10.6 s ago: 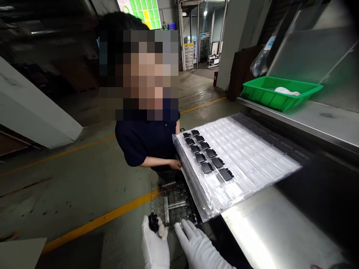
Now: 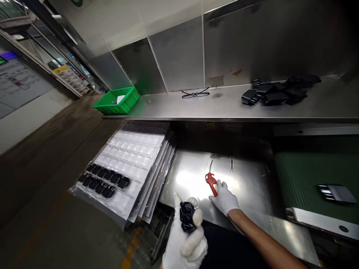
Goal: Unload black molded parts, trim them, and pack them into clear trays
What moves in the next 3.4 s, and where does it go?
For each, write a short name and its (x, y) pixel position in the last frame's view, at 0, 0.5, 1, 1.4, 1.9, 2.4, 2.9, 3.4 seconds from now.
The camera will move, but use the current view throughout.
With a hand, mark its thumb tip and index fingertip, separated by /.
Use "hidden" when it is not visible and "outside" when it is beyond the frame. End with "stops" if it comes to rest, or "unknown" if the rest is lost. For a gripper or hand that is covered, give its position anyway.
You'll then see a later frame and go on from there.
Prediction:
black molded part: (188, 217) (168, 206) (175, 208) (176, 210) (178, 213) (178, 211) (179, 207) (174, 206)
left hand: (181, 197)/(195, 206) (156, 195)/(168, 193) (166, 216)/(168, 189) (187, 215)/(173, 193) (187, 214)/(173, 197) (187, 211)/(173, 197) (188, 208)/(175, 195) (167, 198)/(171, 199)
right hand: (212, 196)/(218, 182) (171, 221)/(169, 196) (178, 212)/(179, 200) (181, 210)/(181, 203) (171, 215)/(179, 203) (173, 213)/(179, 202) (174, 211)/(179, 199) (172, 213)/(169, 202)

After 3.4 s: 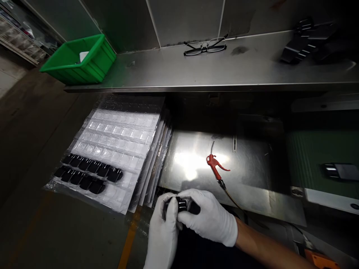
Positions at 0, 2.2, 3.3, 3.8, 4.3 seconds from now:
black molded part: (184, 205) (160, 184) hidden hidden hidden
red air blow gun: (214, 166) (243, 207) hidden hidden hidden
left hand: (174, 197)/(177, 195) (159, 182)/(161, 170) unknown
right hand: (181, 213)/(176, 200) (248, 226)/(242, 229) unknown

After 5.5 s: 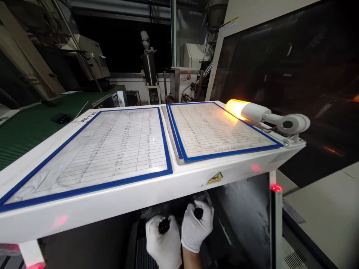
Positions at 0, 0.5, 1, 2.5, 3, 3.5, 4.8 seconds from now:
black molded part: hidden hidden hidden hidden outside (198, 210) (185, 204)
black molded part: (199, 213) outside hidden hidden hidden hidden hidden
black molded part: (164, 226) outside hidden hidden hidden hidden hidden
left hand: (166, 214)/(165, 219) outside unknown

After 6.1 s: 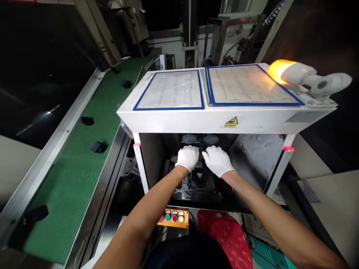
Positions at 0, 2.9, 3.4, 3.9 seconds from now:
right hand: (204, 150)/(208, 152) outside outside outside

